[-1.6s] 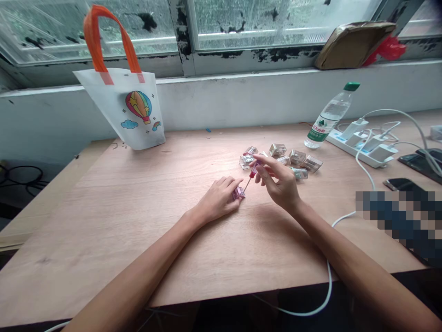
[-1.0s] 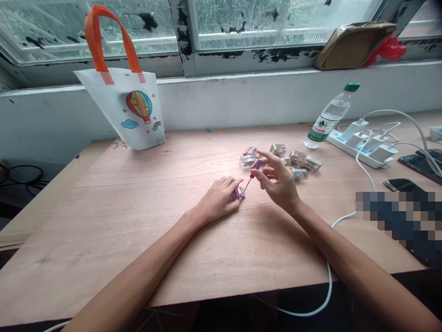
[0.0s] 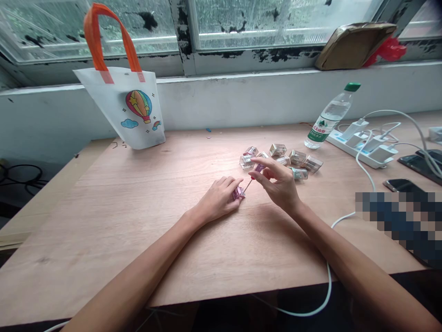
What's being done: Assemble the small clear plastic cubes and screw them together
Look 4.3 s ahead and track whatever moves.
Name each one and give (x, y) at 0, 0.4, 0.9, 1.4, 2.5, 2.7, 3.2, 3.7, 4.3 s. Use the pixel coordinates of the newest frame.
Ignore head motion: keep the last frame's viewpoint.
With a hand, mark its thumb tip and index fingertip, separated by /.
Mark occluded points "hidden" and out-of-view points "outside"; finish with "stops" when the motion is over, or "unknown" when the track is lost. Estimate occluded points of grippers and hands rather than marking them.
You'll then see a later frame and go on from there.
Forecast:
screwdriver with purple and red handle: (253, 175) (253, 173) (253, 175) (253, 175) (254, 175) (254, 177) (254, 176) (267, 171) (246, 185)
pink plastic cube insert: (238, 193) (238, 193) (239, 193) (238, 193) (239, 193) (238, 193) (238, 193) (225, 172) (220, 168)
left hand: (242, 198)/(246, 182) (242, 198)/(247, 183) (242, 198)/(246, 182) (241, 198)/(247, 182) (242, 198)/(246, 182) (241, 198)/(246, 183) (241, 198)/(245, 182) (226, 179)/(226, 165) (224, 174)/(221, 163)
right hand: (251, 175)/(250, 160) (252, 174)/(252, 156) (255, 171)/(255, 153) (255, 173)/(254, 157) (256, 171)/(255, 158) (258, 172)/(252, 163) (251, 176)/(257, 169) (263, 165)/(262, 163) (230, 186)/(236, 182)

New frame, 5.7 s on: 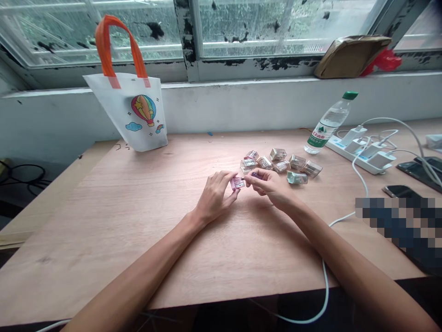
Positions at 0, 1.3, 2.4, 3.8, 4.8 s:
screwdriver with purple and red handle: (258, 176) (263, 189) (263, 180) (259, 181) (258, 183)
right hand: (246, 177)/(249, 184) (250, 171)/(255, 179) (245, 177)/(252, 175) (246, 183)/(245, 170) (243, 184)/(240, 176)

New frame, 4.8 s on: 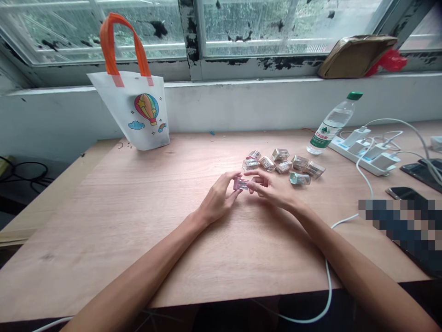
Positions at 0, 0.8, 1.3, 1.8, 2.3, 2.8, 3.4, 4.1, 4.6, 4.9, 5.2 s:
pink plastic cube insert: (240, 184) (228, 176) (231, 180) (231, 180) (234, 183) (235, 185) (237, 186) (234, 181) (250, 162) stops
clear plastic cube shell: (249, 165) (248, 170) (245, 179) (244, 180) (241, 182) (241, 185) (241, 185) (238, 178) (254, 162) stops
left hand: (240, 191)/(245, 174) (230, 181)/(230, 170) (233, 186)/(233, 172) (233, 186)/(234, 175) (238, 192)/(236, 176) (240, 195)/(237, 180) (239, 194)/(240, 176) (231, 185)/(231, 186) (241, 196)/(244, 186) (235, 186)/(237, 180) (223, 175)/(223, 171)
right hand: (245, 184)/(243, 176) (253, 174)/(249, 168) (248, 184)/(244, 173) (247, 185)/(244, 173) (244, 189)/(241, 175) (244, 191)/(241, 178) (244, 190)/(238, 180) (244, 187)/(246, 179) (246, 189)/(250, 189) (247, 184)/(247, 183) (254, 185)/(250, 185)

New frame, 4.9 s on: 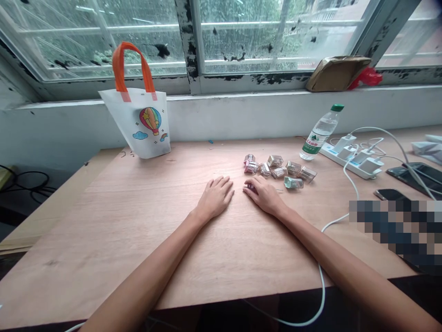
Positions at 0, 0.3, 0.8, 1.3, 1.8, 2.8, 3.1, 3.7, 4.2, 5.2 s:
screwdriver with purple and red handle: (254, 188) (259, 190) (326, 208) (319, 203) stops
pink plastic cube insert: (248, 168) (248, 168) (248, 168) (242, 165) (215, 174) (211, 173) (211, 174) (201, 169) (202, 170) (189, 168)
clear plastic cube shell: (252, 167) (252, 167) (252, 167) (246, 164) (220, 172) (225, 171) (225, 171) (225, 170) (221, 170) (198, 170)
pink plastic cube insert: (248, 160) (248, 160) (248, 160) (248, 160) (248, 160) (248, 160) (248, 160) (248, 160) (248, 160) (236, 165)
clear plastic cube shell: (250, 158) (250, 158) (250, 158) (250, 158) (250, 158) (250, 158) (250, 158) (250, 158) (250, 158) (234, 160)
left hand: (234, 191)/(235, 185) (222, 181)/(221, 177) (217, 179)/(217, 173) (197, 169)/(202, 167) (217, 180)/(219, 167) (213, 174)/(216, 167) (213, 175)/(215, 168) (203, 174)/(204, 165) (203, 174)/(203, 169) (186, 174)/(186, 162)
right hand: (245, 189)/(245, 188) (251, 189)/(248, 190) (295, 199)/(288, 190) (237, 169)/(237, 161) (220, 178)/(215, 167) (226, 172)/(226, 165) (226, 171)/(227, 163) (225, 171)/(227, 162) (224, 176)/(221, 167) (242, 165)/(240, 155)

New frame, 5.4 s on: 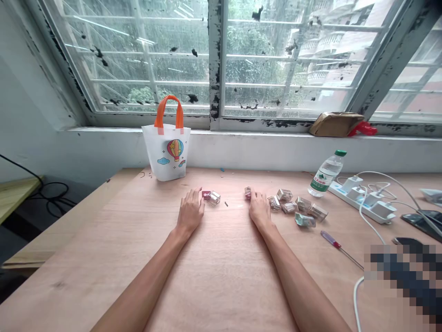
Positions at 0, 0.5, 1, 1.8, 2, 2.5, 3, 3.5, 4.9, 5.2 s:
pink plastic cube insert: (248, 196) (248, 198) (253, 195) (254, 204) (254, 203) (248, 204) (249, 205) (247, 202) stops
clear plastic cube shell: (248, 191) (249, 193) (256, 193) (259, 202) (259, 202) (265, 203) (263, 203) (260, 200) stops
clear plastic cube shell: (274, 203) (274, 203) (274, 203) (274, 203) (274, 203) hidden hidden hidden (230, 213) (236, 212)
beige plastic cube insert: hidden hidden hidden hidden hidden hidden hidden hidden (226, 213) (214, 210)
left hand: (202, 199)/(203, 188) (214, 205)/(220, 197) (254, 224)/(250, 208) (261, 206)/(259, 203) (259, 206)/(261, 204) (249, 209)/(253, 200) (251, 207)/(256, 204) (248, 204)/(247, 201) (227, 218)/(231, 207) (215, 217)/(216, 204)
right hand: (251, 197)/(247, 189) (245, 201)/(244, 191) (251, 197)/(253, 189) (263, 199)/(256, 194) (262, 198)/(256, 194) (266, 198)/(266, 194) (265, 199)/(264, 195) (263, 197)/(262, 193) (232, 222)/(227, 208) (235, 219)/(237, 203)

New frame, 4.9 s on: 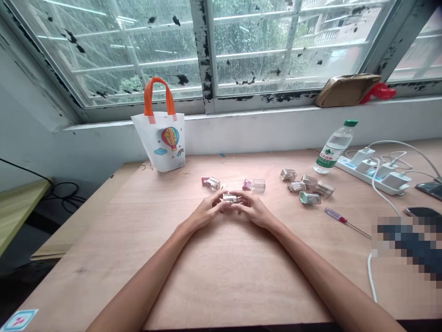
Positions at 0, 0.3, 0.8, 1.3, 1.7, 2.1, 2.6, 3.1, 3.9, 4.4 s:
clear plastic cube shell: (230, 197) (236, 196) (231, 197) (230, 197) (223, 196) (222, 192) stops
beige plastic cube insert: (224, 197) (213, 196) (208, 196) (209, 189) (209, 196) stops
clear plastic cube with pale insert: (297, 186) (297, 186) (297, 186) (297, 186) (297, 186) (297, 186) (273, 187) (253, 188) (262, 198) (277, 195)
left hand: (228, 202)/(231, 191) (216, 202)/(216, 189) (217, 204)/(224, 193) (215, 195)/(216, 185) (208, 198)/(209, 193) (208, 194)/(209, 190) (201, 186)/(206, 180) (255, 202)/(256, 197) (263, 207)/(264, 192) (254, 209)/(267, 199)
right hand: (233, 205)/(227, 192) (236, 202)/(237, 187) (232, 204)/(231, 190) (231, 203)/(232, 188) (222, 201)/(224, 190) (262, 175)/(263, 166) (286, 182)/(284, 174) (262, 190)/(254, 182) (266, 197)/(264, 191) (274, 190)/(274, 185)

